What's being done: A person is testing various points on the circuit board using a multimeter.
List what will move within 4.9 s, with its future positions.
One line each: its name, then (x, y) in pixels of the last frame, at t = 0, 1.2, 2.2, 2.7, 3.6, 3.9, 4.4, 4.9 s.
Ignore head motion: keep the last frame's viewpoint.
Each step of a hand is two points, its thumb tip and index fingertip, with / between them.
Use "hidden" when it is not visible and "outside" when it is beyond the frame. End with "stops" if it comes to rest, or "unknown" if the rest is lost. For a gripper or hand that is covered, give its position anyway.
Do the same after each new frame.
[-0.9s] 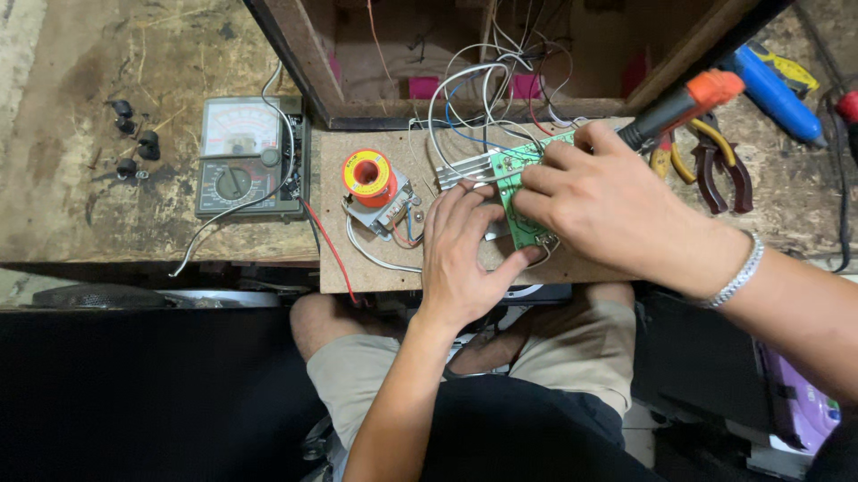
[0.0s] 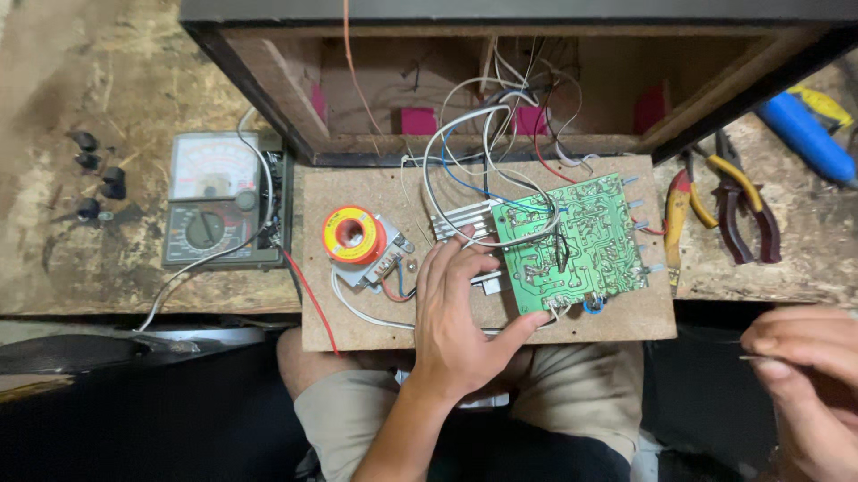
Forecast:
orange and gray handled tool: (764, 359) (713, 231) (724, 218) (721, 211) (717, 213) (713, 211) (711, 197) (703, 179)
right hand: (769, 361)/(764, 346) (537, 277)/(550, 275) (528, 300)/(556, 286) (535, 289)/(555, 285) (538, 283)/(553, 282) (538, 284)/(552, 284) (528, 316)/(556, 284) (538, 274)/(554, 274)

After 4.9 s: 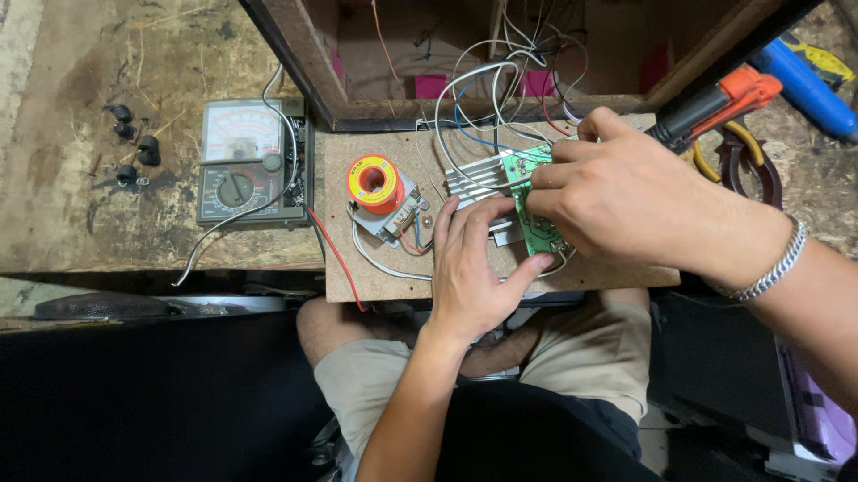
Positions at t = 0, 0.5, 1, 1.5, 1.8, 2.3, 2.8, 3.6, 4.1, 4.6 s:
orange and gray handled tool: (700, 111) (693, 110) (687, 104) (679, 103) (681, 102) (680, 97) (679, 96) (684, 88) (664, 81) (668, 88)
right hand: (548, 215)/(563, 214) (547, 214)/(561, 214) (548, 216)/(559, 214) (550, 217)/(556, 217) (548, 213)/(556, 213) (549, 209)/(560, 211) (549, 214)/(560, 214) (548, 213)/(547, 210) (548, 211)/(538, 207) (551, 216)/(540, 215)

